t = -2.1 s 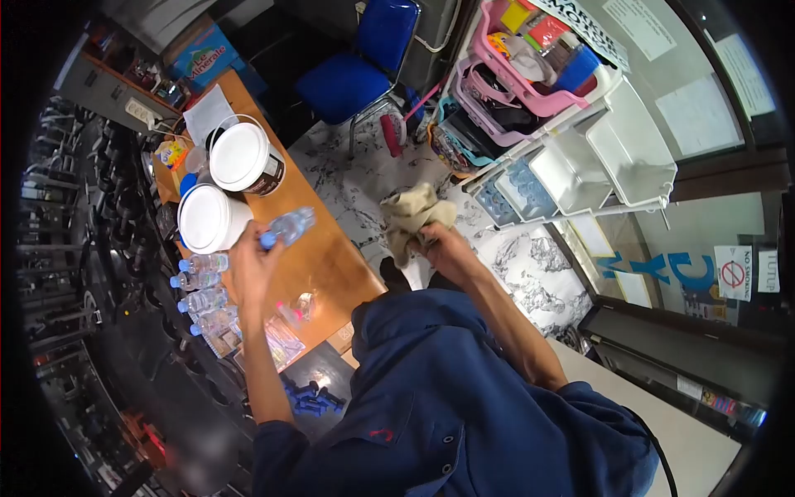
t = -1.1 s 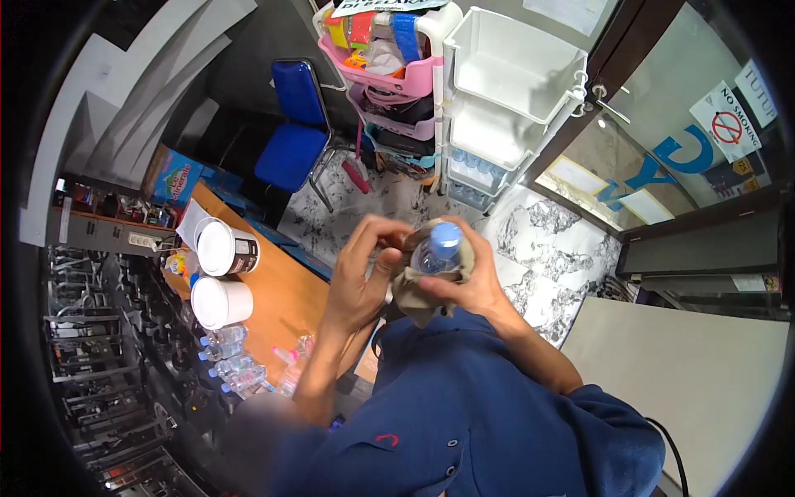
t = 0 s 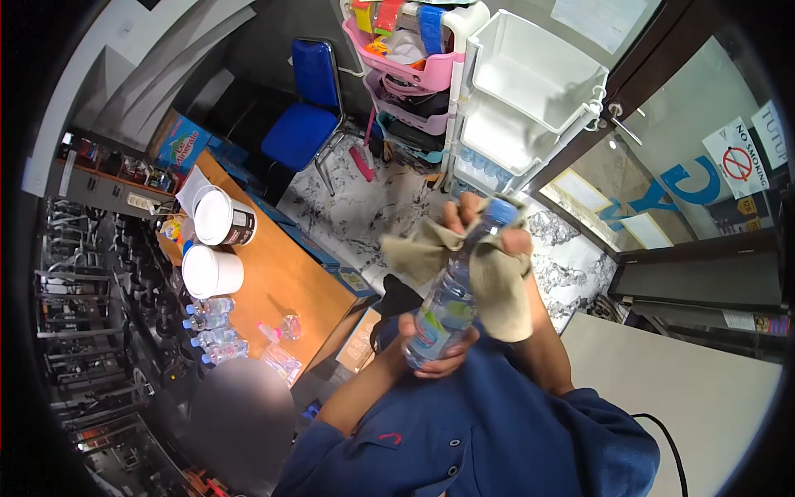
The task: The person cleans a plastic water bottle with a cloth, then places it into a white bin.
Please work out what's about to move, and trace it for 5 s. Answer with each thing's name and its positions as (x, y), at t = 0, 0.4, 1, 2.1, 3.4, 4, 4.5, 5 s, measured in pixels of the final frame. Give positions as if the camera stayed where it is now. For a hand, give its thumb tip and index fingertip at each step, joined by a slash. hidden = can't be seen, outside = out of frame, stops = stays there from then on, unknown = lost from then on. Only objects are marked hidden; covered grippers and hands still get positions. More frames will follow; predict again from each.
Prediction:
beige cloth: (487, 276) (457, 240) (438, 281) (424, 317) (434, 268) (440, 236) (473, 189) (475, 179)
clear water bottle with blue cap: (455, 288) (430, 232) (450, 247) (360, 267) (391, 218) (433, 206) (475, 173) (477, 164)
left hand: (404, 331)/(453, 351) (449, 291)/(423, 271) (423, 317)/(427, 300) (287, 220)/(295, 238) (373, 198)/(380, 206) (404, 194)/(407, 196) (410, 260)/(412, 268) (411, 259)/(420, 264)
right hand: (513, 243)/(466, 219) (445, 229)/(438, 226) (455, 242)/(438, 238) (429, 272)/(404, 280) (449, 250)/(440, 257) (450, 207)/(434, 217) (487, 173)/(480, 179) (486, 164)/(480, 171)

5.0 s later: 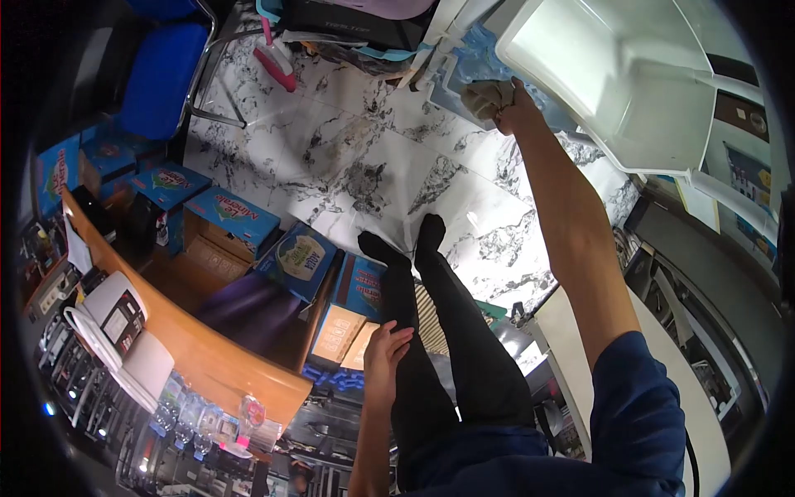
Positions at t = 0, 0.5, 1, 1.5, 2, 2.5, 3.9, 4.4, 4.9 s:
beige cloth: (487, 99) (501, 148) outside outside outside outside hidden hidden hidden
clear water bottle with blue cap: (168, 400) (168, 400) (168, 400) (168, 400) (167, 400) (195, 468) outside outside outside
left hand: (381, 332)/(397, 323) (380, 358)/(393, 348) (312, 493)/(314, 481) (180, 476)/(178, 474) (157, 424)/(151, 426) outside unknown
right hand: (512, 72)/(498, 83) (522, 131)/(509, 129) outside/(298, 493) outside outside outside unknown

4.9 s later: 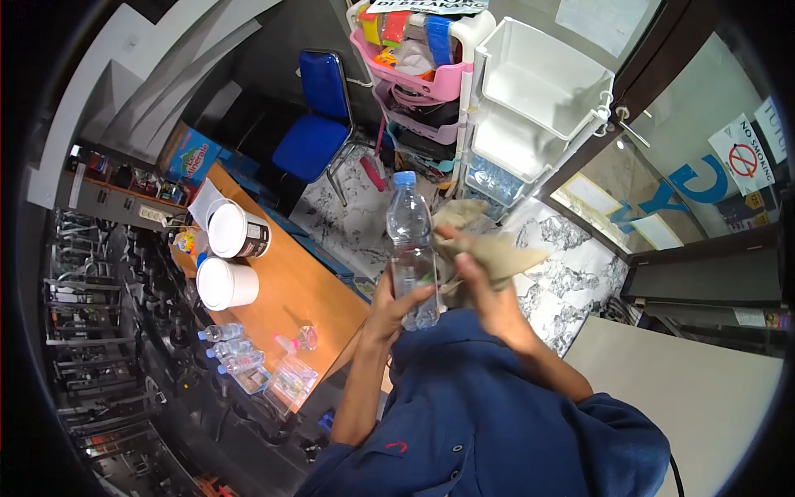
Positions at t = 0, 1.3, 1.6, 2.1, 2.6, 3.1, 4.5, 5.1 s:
beige cloth: (484, 252) (440, 285) (422, 316) (469, 254) (515, 273) (502, 312) (486, 330) (485, 321)
clear water bottle with blue cap: (412, 252) (383, 281) (359, 256) (433, 238) (452, 230) (489, 190) (494, 188) (492, 184)
left hand: (428, 287)/(417, 253) (325, 286)/(380, 236) (292, 255)/(338, 210) (465, 252)/(442, 215) (451, 217)/(449, 220) (492, 182)/(488, 189) (496, 171)/(492, 176) (485, 181)/(488, 189)
right hand: (454, 264)/(449, 231) (416, 259)/(399, 274) (430, 259)/(392, 277) (455, 243)/(446, 247) (522, 254)/(509, 268) (516, 299)/(509, 305) (502, 320)/(496, 327) (501, 313)/(492, 318)

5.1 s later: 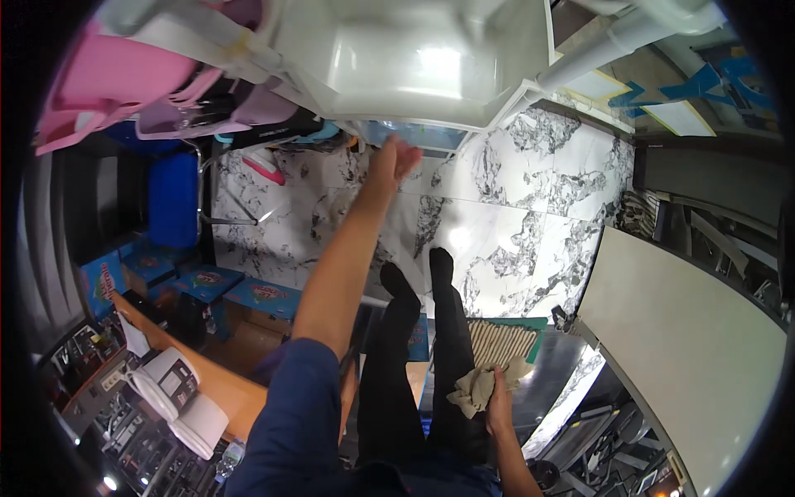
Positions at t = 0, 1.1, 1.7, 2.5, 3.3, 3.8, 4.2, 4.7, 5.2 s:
beige cloth: (479, 386) (299, 491) (270, 488) (216, 489) hidden hidden hidden hidden hidden
clear water bottle with blue cap: (229, 461) (229, 461) (229, 461) (217, 481) outside outside outside outside outside
left hand: (394, 134)/(407, 143) (273, 488)/(278, 480) (221, 492)/(223, 492) outside unknown
right hand: (500, 370)/(489, 368) outside/(296, 480) (254, 490)/(255, 467) outside/(220, 483) unknown

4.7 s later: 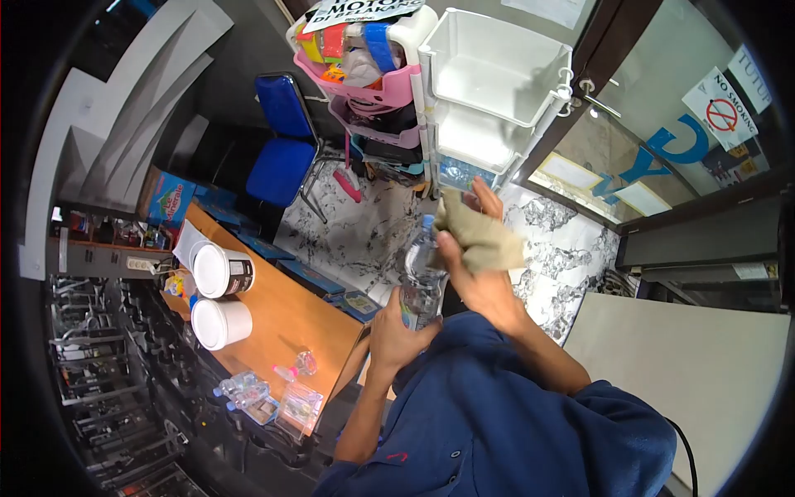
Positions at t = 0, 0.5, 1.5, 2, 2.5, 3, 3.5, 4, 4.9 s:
beige cloth: (479, 239) (450, 280) (400, 280) (436, 261) (390, 270) (439, 276) (416, 250) (380, 286) (421, 288)
clear water bottle with blue cap: (422, 276) (427, 305) (423, 292) (400, 266) (355, 245) (346, 276) (378, 275) (337, 263) (369, 270)
left hand: (440, 320)/(417, 292) (437, 323)/(408, 287) (421, 327)/(447, 310) (417, 300)/(393, 281) (361, 275)/(377, 249) (329, 295)/(365, 251) (370, 288)/(364, 269) (340, 286)/(368, 259) (400, 284)/(370, 260)
right hand: (435, 244)/(444, 211) (452, 266)/(445, 245) (440, 243)/(397, 261) (405, 271)/(400, 268) (369, 280)/(366, 233) (433, 286)/(418, 266) (394, 274)/(388, 249) (362, 296)/(346, 258) (402, 274)/(393, 282)

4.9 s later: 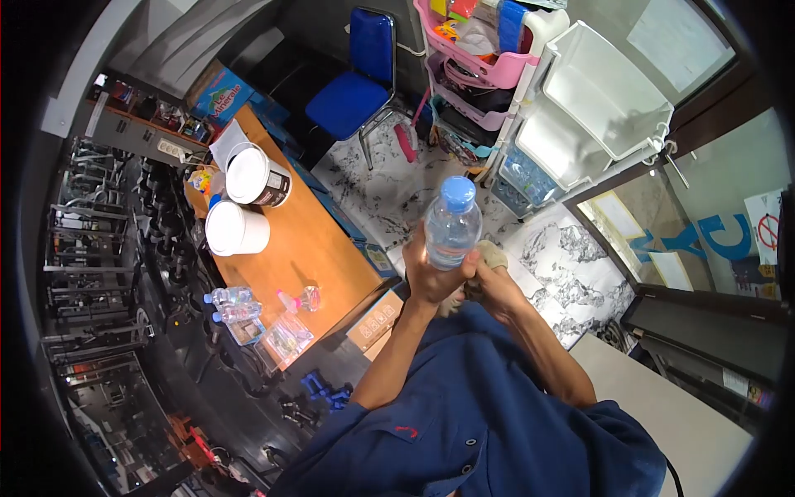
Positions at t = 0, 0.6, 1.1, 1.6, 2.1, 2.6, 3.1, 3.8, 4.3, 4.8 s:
beige cloth: (482, 266) (537, 279) (535, 310) (514, 317) (518, 312) (516, 312) (521, 299) (373, 224) (299, 250) (302, 247)
clear water bottle with blue cap: (452, 229) (491, 217) (521, 195) (533, 182) (533, 180) (534, 181) (531, 177) hidden hidden hidden
left hand: (476, 253)/(450, 219) (490, 227)/(486, 223) (519, 191)/(514, 198) (538, 179)/(531, 175) (528, 177)/(521, 180) (528, 175)/(525, 181) (500, 227)/(502, 232) (311, 245)/(318, 246) (209, 294)/(202, 298) (216, 286)/(209, 286)
right hand: (473, 245)/(454, 249) (527, 259)/(524, 269) (531, 300)/(528, 306) (510, 309)/(509, 316) (515, 306)/(514, 312) (514, 304)/(513, 311) (513, 294)/(513, 298) (377, 259)/(373, 242) (313, 250)/(304, 236) (319, 247)/(304, 233)

